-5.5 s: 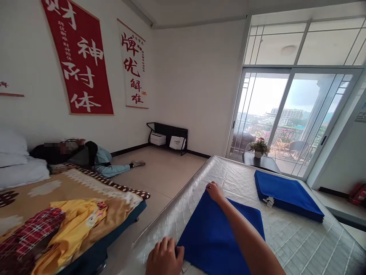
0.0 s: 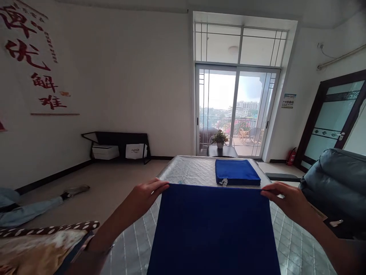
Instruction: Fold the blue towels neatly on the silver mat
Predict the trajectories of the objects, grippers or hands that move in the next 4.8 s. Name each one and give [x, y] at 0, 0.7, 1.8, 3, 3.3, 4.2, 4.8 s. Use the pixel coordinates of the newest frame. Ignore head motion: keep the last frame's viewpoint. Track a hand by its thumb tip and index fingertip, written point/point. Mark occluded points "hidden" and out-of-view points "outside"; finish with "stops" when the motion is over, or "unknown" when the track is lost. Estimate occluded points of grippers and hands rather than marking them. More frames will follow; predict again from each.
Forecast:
blue towel: [214, 231] [214, 215] [213, 221] stops
right hand: [262, 193]/[262, 191] [251, 234]/[249, 236] [246, 242]/[248, 251] [236, 232]/[239, 219] [233, 231]/[239, 217] [231, 210]/[235, 200] [236, 211]/[236, 201]

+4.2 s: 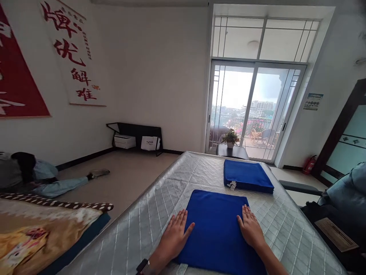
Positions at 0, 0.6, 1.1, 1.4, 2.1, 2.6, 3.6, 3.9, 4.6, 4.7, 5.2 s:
left hand: [194, 225]/[188, 211] [245, 218]/[242, 206] [203, 206]/[197, 196] [201, 206]/[195, 196] [196, 206]/[191, 196] [240, 214]/[238, 204] [203, 197]/[197, 190] [203, 196]/[196, 189] [203, 197]/[196, 190] [203, 198]/[196, 190] [240, 208]/[237, 200]
right hand: [238, 218]/[243, 208] [243, 220]/[244, 209] [240, 217]/[244, 208] [240, 218]/[244, 208] [238, 205]/[241, 197] [239, 206]/[241, 197] [238, 205]/[241, 197] [238, 205]/[241, 197] [237, 209]/[242, 201] stops

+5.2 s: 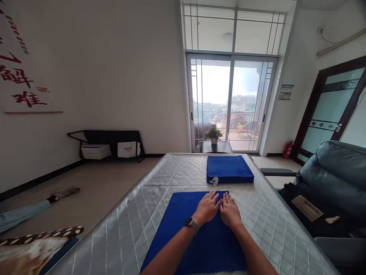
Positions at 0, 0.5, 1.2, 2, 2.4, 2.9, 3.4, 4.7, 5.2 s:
left hand: [220, 202]/[219, 195] [205, 202]/[202, 194] [184, 200]/[178, 193] [185, 200]/[177, 193] [217, 199]/[213, 191] [219, 200]/[214, 192] [189, 198]/[183, 192] [183, 200]/[180, 192] [191, 198]/[185, 190]

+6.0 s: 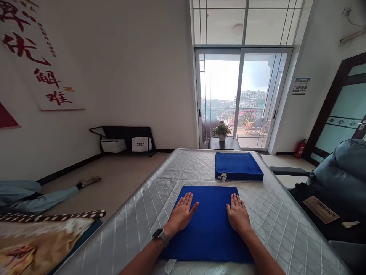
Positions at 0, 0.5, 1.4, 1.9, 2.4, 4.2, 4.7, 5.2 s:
left hand: [197, 207]/[194, 195] [189, 206]/[184, 195] [191, 205]/[185, 193] [235, 238]/[234, 216] [187, 235]/[185, 214] [179, 267]/[178, 239] unknown
right hand: [228, 206]/[232, 196] [228, 206]/[232, 196] [229, 226]/[233, 212] [232, 230]/[232, 214] [230, 227]/[234, 212] [231, 246]/[236, 228] [229, 242]/[236, 224] [227, 215]/[233, 203]

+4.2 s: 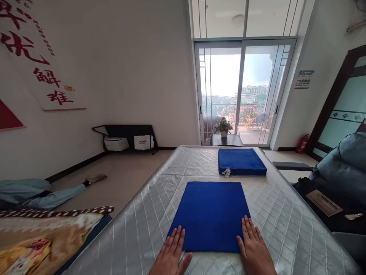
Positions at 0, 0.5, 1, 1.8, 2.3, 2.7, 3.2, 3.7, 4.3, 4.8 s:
right hand: [238, 238]/[242, 221] [236, 234]/[241, 218] [233, 209]/[238, 198] [234, 209]/[237, 198] [234, 209]/[238, 198] [232, 191]/[235, 183] [232, 191]/[235, 183] [235, 193]/[235, 184] unknown

